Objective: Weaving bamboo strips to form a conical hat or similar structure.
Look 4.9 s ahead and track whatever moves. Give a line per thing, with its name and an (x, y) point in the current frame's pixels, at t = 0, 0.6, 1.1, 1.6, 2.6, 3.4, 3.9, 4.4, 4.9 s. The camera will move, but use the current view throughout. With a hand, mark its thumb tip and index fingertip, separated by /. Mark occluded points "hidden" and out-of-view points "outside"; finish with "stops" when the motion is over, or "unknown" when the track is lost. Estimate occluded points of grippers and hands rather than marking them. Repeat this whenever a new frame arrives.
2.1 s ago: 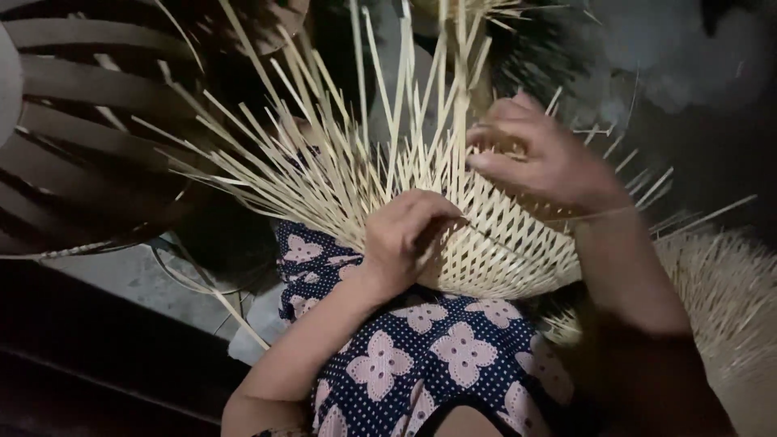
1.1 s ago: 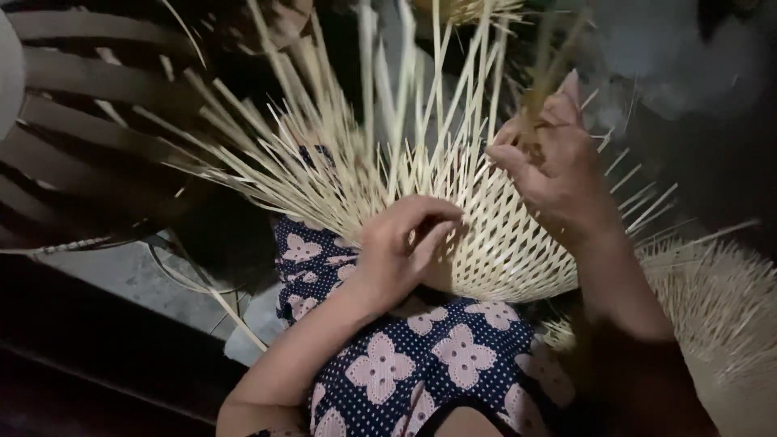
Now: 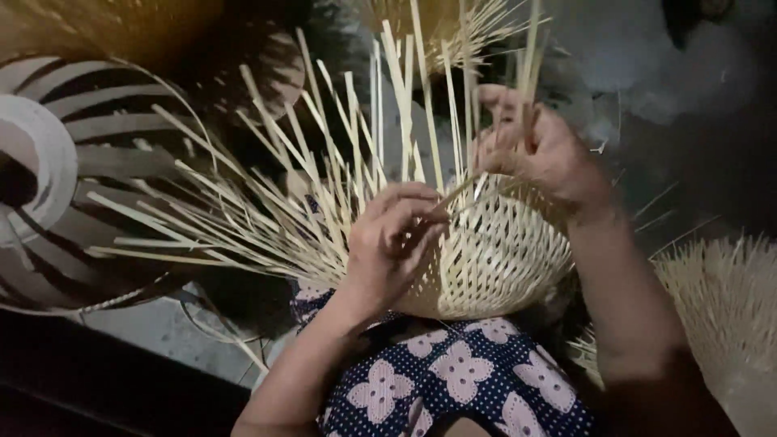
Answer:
partly woven bamboo basket: (455, 243) (453, 241) (450, 242) (447, 246) (458, 256) (451, 251) (463, 294) (475, 289) (475, 329)
left hand: (445, 221)/(441, 216) (464, 232)/(462, 222) (445, 209)/(431, 203) (451, 219)/(441, 210) (455, 212)/(452, 212) (437, 236)/(436, 225) (445, 281)/(455, 262) (451, 276)/(457, 267) (499, 348)/(500, 329)
right hand: (491, 149)/(480, 108) (462, 169)/(488, 158) (482, 167)/(503, 156) (478, 175)/(475, 164) (471, 181)/(478, 174) (485, 178)/(488, 174) (507, 204)/(508, 197) (510, 200)/(518, 171) (498, 189)/(496, 177)

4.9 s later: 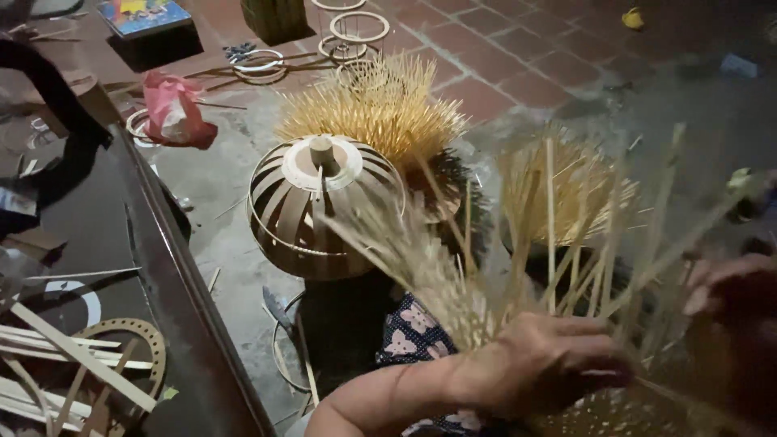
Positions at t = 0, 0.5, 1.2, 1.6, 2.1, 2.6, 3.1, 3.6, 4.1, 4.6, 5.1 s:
partly woven bamboo basket: (577, 395) (549, 374) (541, 374) (541, 377) (542, 379) (542, 380) (542, 380) (538, 382) (539, 381) (526, 363) (522, 365)
left hand: (617, 389)/(622, 373) (548, 341)/(554, 337) (536, 349)/(547, 336) (542, 349)/(544, 339) (544, 355)/(546, 346) (541, 360)/(548, 348) (545, 366)/(549, 351) (540, 366)/(544, 353) (543, 374)/(555, 364) (531, 334)/(524, 329) (539, 328)/(540, 322)
right hand: (620, 298)/(619, 291) (582, 302)/(585, 305) (583, 304)/(586, 306) (583, 307)/(582, 310) (580, 311)/(581, 317) (581, 312)/(581, 318) (588, 314)/(587, 315) (594, 333)/(583, 319) (583, 328)/(567, 324) (559, 298)/(556, 309) (524, 306)/(533, 315)

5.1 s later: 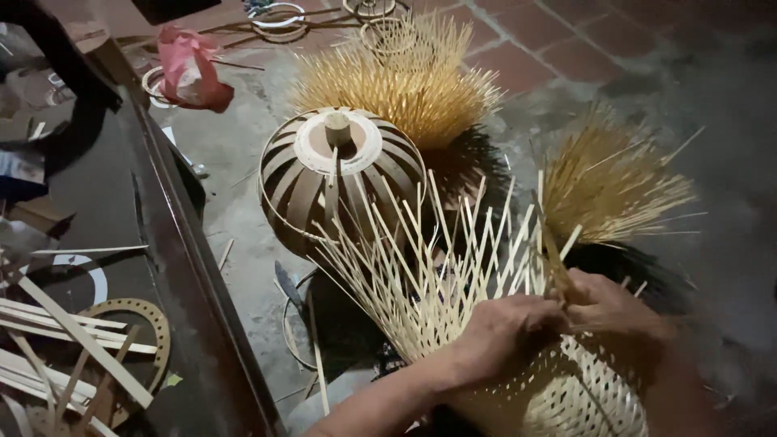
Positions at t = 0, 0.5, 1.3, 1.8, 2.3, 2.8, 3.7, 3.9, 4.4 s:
partly woven bamboo basket: (537, 362) (528, 353) (542, 361) (535, 363) (540, 370) (530, 372) (535, 380) (535, 377) (536, 364)
left hand: (561, 327)/(563, 321) (531, 330)/(539, 327) (544, 339)/(551, 335) (536, 330)/(533, 321) (533, 340)/(543, 319) (545, 340)/(547, 334) (552, 348)/(548, 342) (553, 346)/(551, 335) unknown
right hand: (544, 301)/(553, 311) (554, 286)/(542, 278) (570, 306)/(576, 309) (601, 322)/(599, 302) (572, 293)/(586, 281) (580, 313)/(576, 308) (574, 308)/(578, 309) (575, 310)/(577, 308) (591, 300)/(596, 294)

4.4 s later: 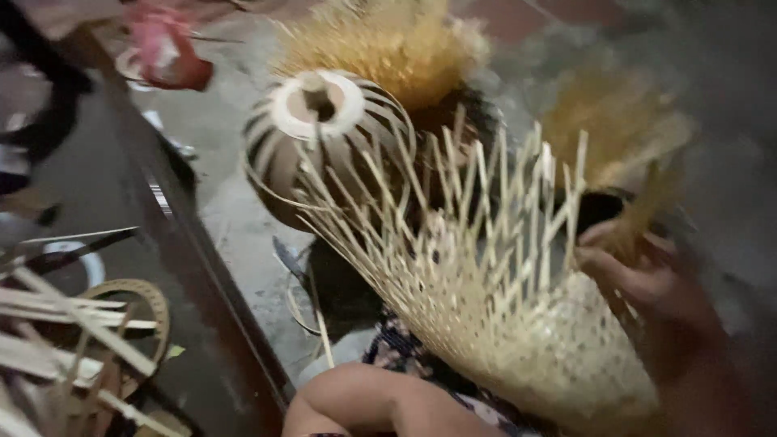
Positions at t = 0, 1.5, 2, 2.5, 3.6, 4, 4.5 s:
partly woven bamboo basket: (528, 325) (510, 333) (522, 321) (526, 329) (526, 325) (511, 327) (516, 325)
right hand: (581, 252)/(586, 245) (558, 263)/(557, 249) (577, 259)/(575, 243) (559, 261)/(561, 261) (587, 273)/(587, 243) (569, 279)/(578, 263) (568, 263)/(580, 254)

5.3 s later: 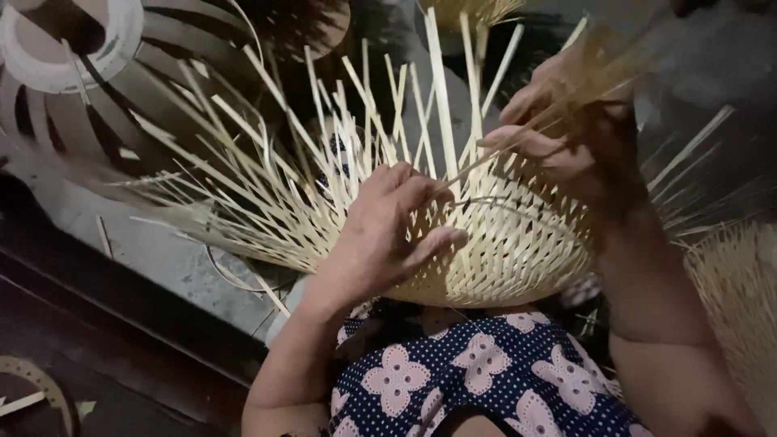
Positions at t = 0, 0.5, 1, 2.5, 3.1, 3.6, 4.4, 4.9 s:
left hand: (462, 245)/(442, 211) (453, 234)/(439, 220) (446, 212)/(436, 203) (433, 238)/(426, 226) (441, 225)/(434, 218) (452, 211)/(452, 216) (454, 214)/(455, 216) (441, 214)/(458, 212)
right hand: (539, 119)/(520, 111) (522, 105)/(520, 97) (514, 130)/(526, 129) (512, 130)/(527, 126) (510, 139)/(527, 136) (463, 170)/(477, 142) (480, 173)/(484, 157) (469, 193)/(479, 165)

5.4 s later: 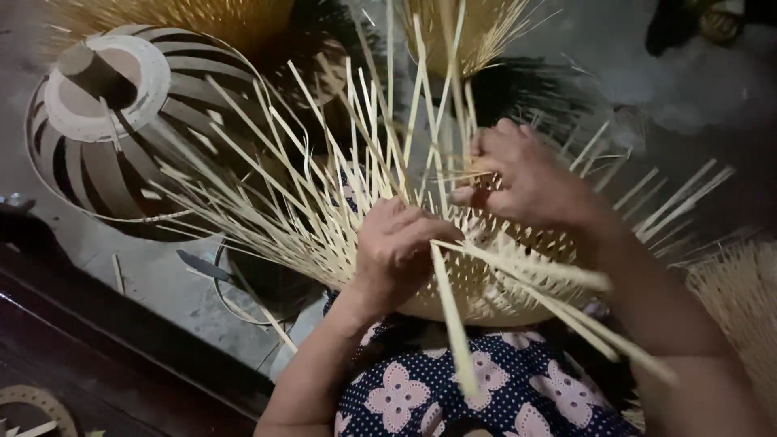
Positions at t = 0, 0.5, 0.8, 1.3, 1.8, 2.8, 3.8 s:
partly woven bamboo basket: (452, 257) (451, 259) (453, 256) (456, 255) (455, 256) (462, 266) (471, 268)
left hand: (448, 235)/(452, 236) (431, 236)/(451, 241) (446, 226)/(448, 222) (453, 235)/(444, 216) (439, 225)/(430, 218) (471, 250)/(467, 237) (469, 245)/(469, 243)
right hand: (473, 205)/(470, 182) (472, 209)/(473, 206) (506, 189)/(485, 200) (477, 175)/(500, 154) (478, 168)/(494, 162) (495, 184)/(506, 183) (474, 188)/(484, 191)

